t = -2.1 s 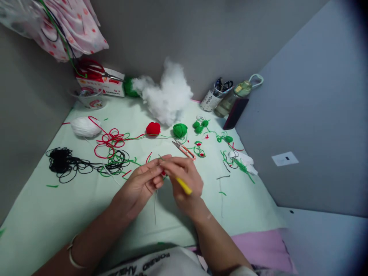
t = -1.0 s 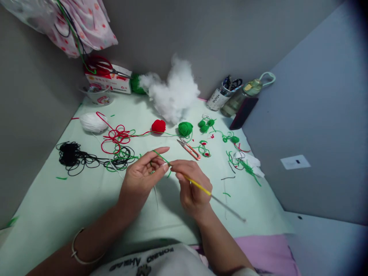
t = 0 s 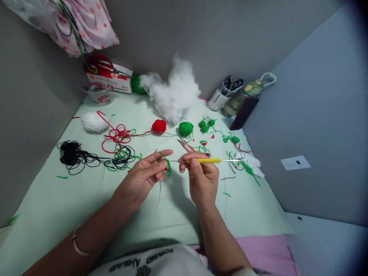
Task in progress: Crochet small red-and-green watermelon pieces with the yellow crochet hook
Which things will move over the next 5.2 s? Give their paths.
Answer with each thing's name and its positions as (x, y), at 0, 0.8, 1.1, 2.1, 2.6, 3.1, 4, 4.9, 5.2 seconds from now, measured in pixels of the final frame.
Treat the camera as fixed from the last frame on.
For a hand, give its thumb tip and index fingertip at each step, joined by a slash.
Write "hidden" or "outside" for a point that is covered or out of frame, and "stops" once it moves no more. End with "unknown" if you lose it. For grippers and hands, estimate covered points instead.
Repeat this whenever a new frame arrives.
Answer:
yellow crochet hook: (206, 161) (206, 162) (200, 185) (204, 162) (198, 156) (202, 157) (199, 167) (204, 159) (182, 188)
right hand: (190, 160)/(182, 160) (192, 161)/(182, 162) (178, 175)/(167, 169) (188, 160)/(180, 160) (189, 154)/(182, 157) (192, 155)/(183, 160) (179, 164)/(172, 161) (192, 159)/(183, 160) (175, 172)/(167, 166)

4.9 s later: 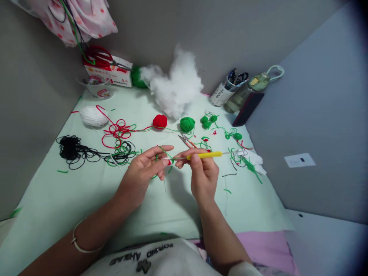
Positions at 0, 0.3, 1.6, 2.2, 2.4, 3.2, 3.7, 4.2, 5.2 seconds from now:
yellow crochet hook: (206, 155) (183, 185) (205, 155) (201, 158) (185, 180) (205, 156) (205, 157) (209, 155) (208, 160)
right hand: (194, 155)/(184, 156) (176, 168)/(167, 162) (193, 156)/(183, 156) (190, 156)/(179, 156) (176, 165)/(169, 159) (192, 156)/(182, 157) (191, 156)/(180, 156) (192, 156)/(183, 154) (190, 159)/(179, 157)

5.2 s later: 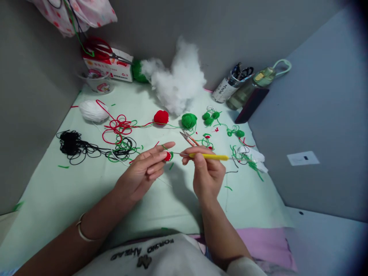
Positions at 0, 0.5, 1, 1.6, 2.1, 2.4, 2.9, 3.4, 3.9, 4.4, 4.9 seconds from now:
yellow crochet hook: (211, 156) (204, 162) (205, 150) (207, 154) (209, 155) (208, 153) (208, 166) (204, 157) (201, 155) (206, 149) (191, 177)
small red-and-green crochet watermelon piece: (169, 156) (171, 157) (171, 158) (170, 159) (170, 157) (170, 158) (172, 159) (173, 159) (173, 160) (173, 159) (172, 165)
left hand: (171, 156)/(175, 146) (170, 156)/(174, 150) (172, 156)/(175, 147) (172, 156)/(173, 146) (171, 155)/(174, 144) (172, 156)/(174, 146) (174, 161)/(168, 138) (176, 157)/(176, 144) (173, 155)/(174, 147) (173, 155)/(176, 148) (173, 157)/(171, 142)
right hand: (192, 155)/(181, 153) (188, 157)/(180, 152) (194, 149)/(185, 150) (194, 154)/(183, 154) (193, 154)/(183, 152) (195, 152)/(186, 152) (193, 161)/(183, 160) (184, 156)/(176, 154) (188, 152)/(181, 151) (195, 148)/(186, 151) (180, 165)/(170, 161)

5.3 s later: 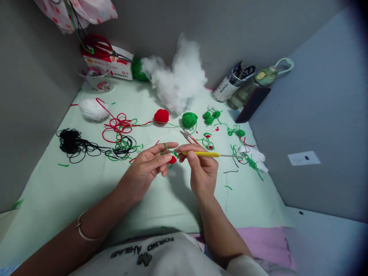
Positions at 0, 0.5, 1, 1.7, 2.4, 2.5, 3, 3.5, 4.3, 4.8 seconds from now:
yellow crochet hook: (204, 154) (210, 148) (205, 151) (208, 144) (207, 144) (208, 148) (206, 144) (202, 146) (206, 149) (213, 155)
small red-and-green crochet watermelon piece: (174, 158) (169, 154) (173, 156) (177, 165) (177, 168) (175, 169) (177, 171) (175, 169) (173, 160) (171, 161)
left hand: (173, 154)/(176, 144) (171, 152)/(174, 144) (174, 152)/(176, 144) (178, 162)/(181, 153) (178, 164)/(181, 155) (178, 166)/(182, 157) (179, 168)/(182, 159) (178, 164)/(180, 156) (174, 154)/(176, 145) (170, 152)/(172, 146)
right hand: (191, 150)/(182, 151) (197, 148)/(187, 148) (191, 149)/(183, 149) (199, 145)/(191, 156) (198, 147)/(190, 157) (198, 149)/(189, 159) (198, 145)/(191, 156) (193, 148)/(186, 157) (195, 147)/(186, 151) (196, 153)/(186, 155)

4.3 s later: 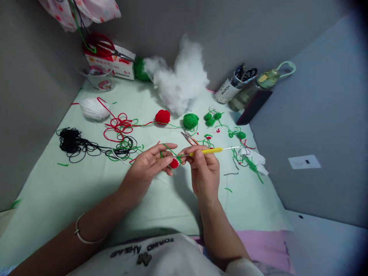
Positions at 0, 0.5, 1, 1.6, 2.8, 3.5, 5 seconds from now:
yellow crochet hook: (208, 151) (214, 158) (205, 178) (190, 186) (203, 158) (210, 161) (208, 163)
small red-and-green crochet watermelon piece: (174, 162) (172, 163) (174, 159) (169, 166) (172, 161) (172, 162) (166, 157)
left hand: (175, 156)/(177, 146) (172, 154)/(174, 147) (174, 157)/(171, 147) (173, 157)/(175, 143) (174, 158)/(176, 145) (173, 158)/(174, 146) (167, 152)/(168, 143)
right hand: (196, 149)/(188, 153) (198, 156)/(187, 157) (184, 167)/(176, 164) (176, 167)/(169, 160) (187, 154)/(181, 153) (192, 159)/(183, 157) (191, 157)/(181, 155)

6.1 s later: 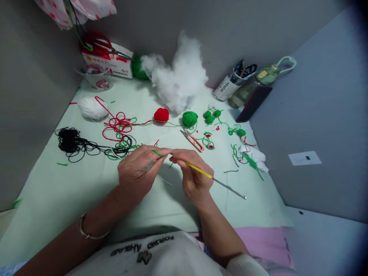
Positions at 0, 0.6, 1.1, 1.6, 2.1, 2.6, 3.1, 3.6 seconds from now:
yellow crochet hook: (198, 170) (210, 157) (188, 178) (204, 149) (204, 165) (190, 192) (192, 186) (197, 174)
left hand: (164, 157)/(170, 152) (166, 151)/(169, 138) (171, 153)/(174, 143) (171, 154)/(173, 142) (169, 154)/(168, 145) (167, 152)/(165, 136) (169, 149)/(167, 133) (168, 150)/(163, 132)
right hand: (180, 162)/(172, 158) (194, 153)/(185, 152) (178, 162)/(171, 155) (191, 149)/(183, 150) (185, 160)/(176, 159) (175, 168)/(166, 163) (176, 164)/(169, 158) (176, 161)/(172, 156)

